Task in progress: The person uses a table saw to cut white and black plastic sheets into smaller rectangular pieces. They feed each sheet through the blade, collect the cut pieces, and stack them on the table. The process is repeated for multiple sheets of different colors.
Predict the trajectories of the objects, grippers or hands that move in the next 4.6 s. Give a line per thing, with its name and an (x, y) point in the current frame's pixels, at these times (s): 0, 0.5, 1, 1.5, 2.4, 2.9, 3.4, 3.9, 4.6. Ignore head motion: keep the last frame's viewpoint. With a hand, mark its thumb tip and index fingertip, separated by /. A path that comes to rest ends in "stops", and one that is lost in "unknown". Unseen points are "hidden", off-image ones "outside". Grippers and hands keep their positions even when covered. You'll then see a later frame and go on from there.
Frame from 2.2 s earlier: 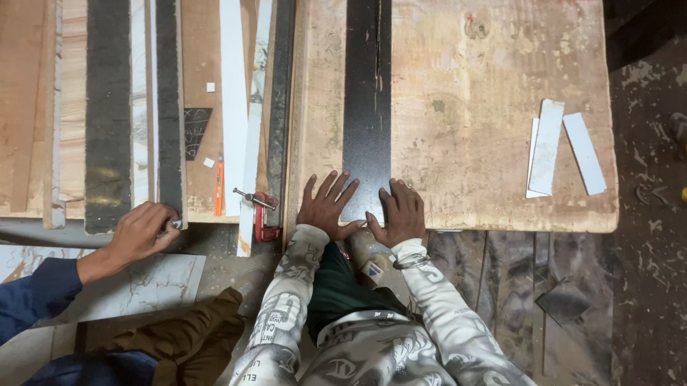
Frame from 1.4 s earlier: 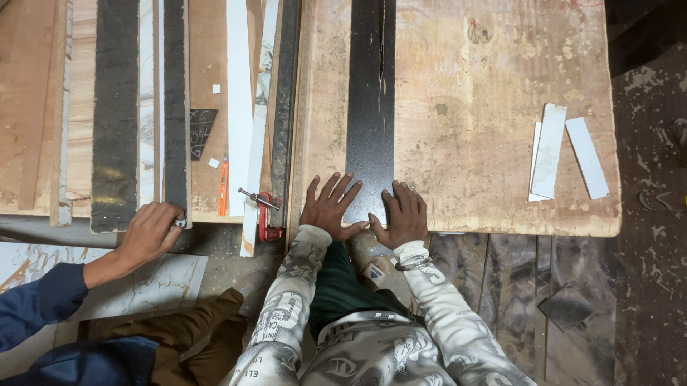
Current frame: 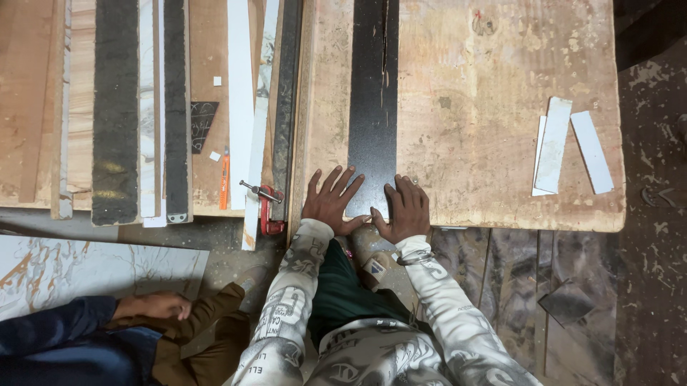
long white plastic sheet: (239, 102) (239, 102) (239, 102) (239, 102) (239, 102) (250, 97) (88, 20) (467, 134) (540, 77)
left hand: (366, 219)/(362, 176) (366, 216)/(361, 173) (369, 207)/(359, 163) (376, 203)/(361, 163) (259, 118)/(220, 109) (228, 103)/(220, 99) outside (423, 109)/(424, 93) (407, 151)/(390, 101)
right hand: (375, 209)/(389, 186) (374, 208)/(389, 183) (384, 209)/(389, 175) (384, 217)/(387, 174) (379, 221)/(394, 189) (386, 210)/(394, 186) (440, 180)/(442, 163) (513, 138)/(509, 136) (598, 68)/(573, 46)

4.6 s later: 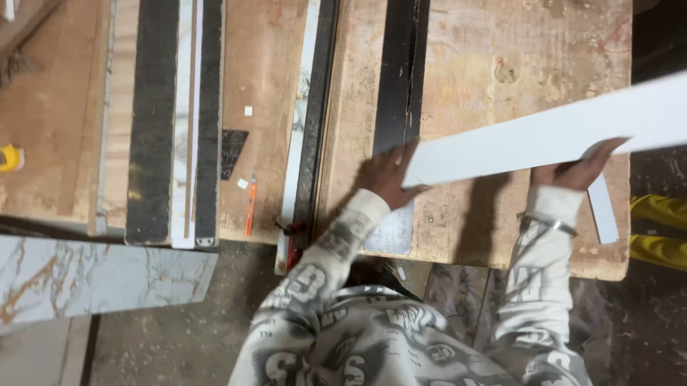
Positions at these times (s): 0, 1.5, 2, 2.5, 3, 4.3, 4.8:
long white plastic sheet: (558, 136) (444, 157) (445, 158) (467, 180) (511, 155) (464, 185) (450, 183)
thin wooden strip: (281, 118) (281, 118) (281, 118) (281, 118) (281, 118) (281, 118) (263, 94)
left hand: (425, 191)/(412, 142) (395, 177)/(387, 135) (395, 178)/(389, 134) (417, 140)/(390, 155) (430, 114)/(411, 149) (272, 165)/(252, 156) (273, 144)/(272, 149)
right hand: (614, 136)/(592, 109) (461, 273)/(456, 271) (463, 261)/(439, 260) (461, 262)/(442, 265) (461, 254)/(446, 260) (445, 202)/(441, 165) (429, 197)/(423, 159)

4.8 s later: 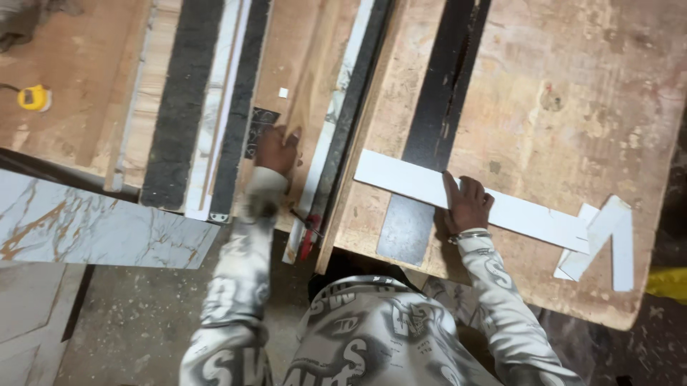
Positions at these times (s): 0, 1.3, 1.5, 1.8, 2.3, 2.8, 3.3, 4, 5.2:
long white plastic sheet: (470, 202) (485, 179) (479, 188) (481, 163) (486, 173) (475, 170) (471, 170) (471, 170) (475, 151)
thin wooden strip: (306, 80) (378, 106) (377, 100) (376, 106) (376, 106) (376, 106) (376, 106) (376, 106) (382, 92)
left hand: (302, 131)/(299, 135) (368, 157)/(369, 129) (369, 161)/(358, 130) (372, 173)/(345, 128) (420, 170)/(415, 127) (409, 166)/(407, 132) (418, 172)/(402, 131) (418, 173)/(403, 130) (372, 143)/(380, 111)
right hand: (446, 211)/(448, 173) (467, 174)/(461, 155) (444, 187)/(447, 164) (441, 180)/(444, 155) (460, 156)/(458, 153) (453, 167)/(468, 148) (475, 288)/(461, 296) (479, 289)/(469, 296) (484, 177)/(497, 150)

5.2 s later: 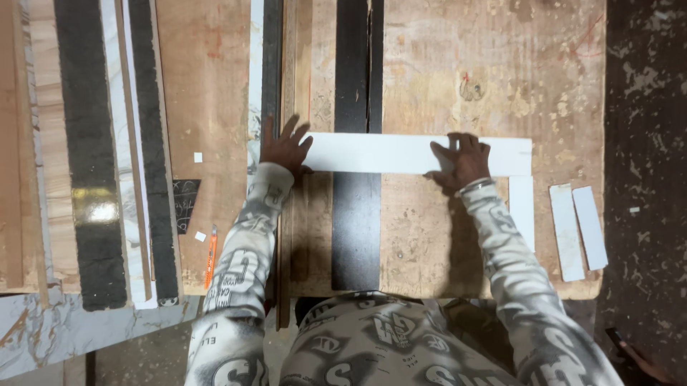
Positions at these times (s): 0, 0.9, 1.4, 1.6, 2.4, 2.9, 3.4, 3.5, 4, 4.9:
long white plastic sheet: (413, 154) (414, 126) (465, 84) (473, 113) (397, 198) (425, 208) (381, 177) (383, 177) (378, 163) (381, 125)
cut white rectangular piece: hidden hidden (334, 61) (335, 25) outside stops
thin wooden strip: (302, 123) (302, 88) (302, 34) outside (301, 70) (298, 137) (296, 151) (299, 151) (290, 132) (302, 88)
left hand: (310, 173)/(309, 138) (312, 144)/(309, 112) (310, 81)/(308, 48) (313, 47)/(310, 14) (312, 120)/(311, 103) (307, 223)/(312, 214) (319, 208)/(316, 173) (325, 195)/(325, 169) (316, 172)/(321, 154) (309, 133)/(324, 113)
right hand: (430, 177)/(436, 146) (431, 150)/(438, 116) (446, 107)/(461, 71) (449, 131)/(471, 87) (384, 193)/(394, 182) (420, 201)/(432, 192) (390, 172)/(393, 163) (408, 191)/(418, 164) (421, 186)/(426, 155) (423, 146)/(424, 115)

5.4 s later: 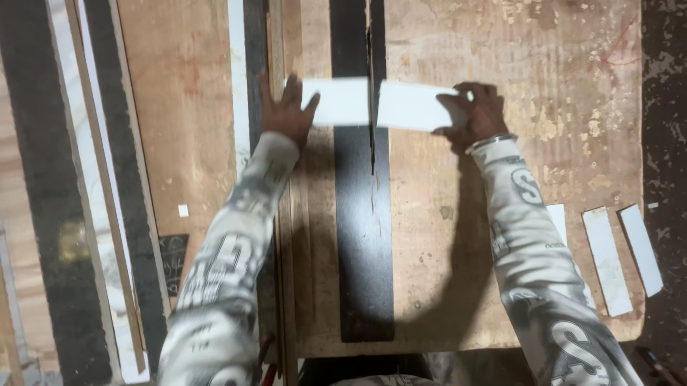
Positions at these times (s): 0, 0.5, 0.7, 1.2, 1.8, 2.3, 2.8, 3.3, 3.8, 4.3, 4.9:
long white plastic sheet: (432, 108) (448, 187) (438, 224) (383, 239) (346, 210) (344, 199) (341, 161) (327, 68) outside outside hidden
cut white rectangular piece: (328, 102) (325, 7) (329, 22) (329, 22) (329, 22) hidden hidden hidden hidden hidden hidden
thin wooden strip: (290, 66) outside (284, 59) (295, 152) (294, 174) (300, 160) (296, 123) (289, 31) (293, 4) (283, 99) (295, 200)
left hand: (310, 120)/(317, 93) (297, 22)/outside (309, 112)/(289, 76) (314, 237)/(303, 220) (328, 231)/(316, 202) (324, 208)/(318, 199) (329, 180)/(311, 170) (328, 93)/(311, 80) (302, 42)/(298, 17) (321, 192)/(302, 165) (311, 264)/(299, 230)
right hand: (439, 135)/(444, 96) (442, 214)/(473, 176) (440, 247)/(469, 216) (395, 263)/(410, 231) (381, 227)/(394, 207) (380, 226)/(387, 210) (424, 206)/(432, 191) (444, 222)/(450, 209) (449, 217)/(448, 209) (446, 208)/(446, 198) (412, 288)/(412, 278)

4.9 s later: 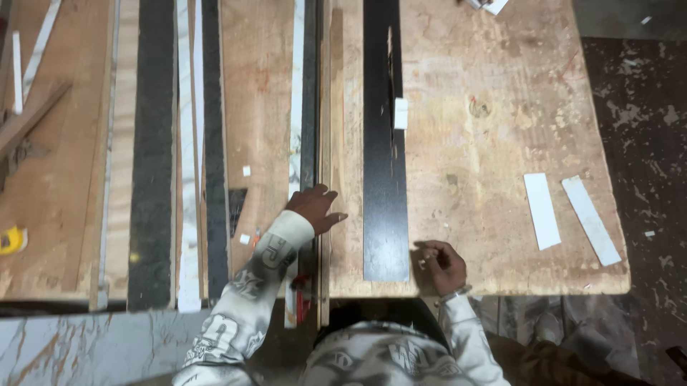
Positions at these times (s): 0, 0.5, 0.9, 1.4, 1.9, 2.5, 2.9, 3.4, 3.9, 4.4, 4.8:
short white strip with slanted end: (542, 211) (542, 211) (542, 211) (542, 211) (542, 211) (542, 211) (542, 211) (540, 205) (452, 197) (373, 188) (366, 176)
red C-clamp: (301, 297) (320, 313) (337, 328) (311, 319) (312, 323) (314, 323) (325, 320) stops
left hand: (344, 216)/(334, 193) (333, 279)/(319, 255) (336, 286)/(323, 269) (314, 268)/(315, 255) (307, 247)/(322, 249) (308, 250)/(321, 252) (298, 248)/(303, 242) (289, 250)/(299, 247) (300, 226)/(300, 219) (358, 206)/(359, 182) (354, 187)/(359, 174)
right hand: (426, 251)/(425, 244) (360, 250)/(357, 219) (350, 277)/(343, 254) (353, 284)/(348, 263) (343, 234)/(326, 228) (408, 271)/(404, 267) (352, 283)/(349, 260) (510, 229)/(547, 220) (463, 230)/(479, 214) (392, 202)/(388, 191) (372, 248)/(386, 214)

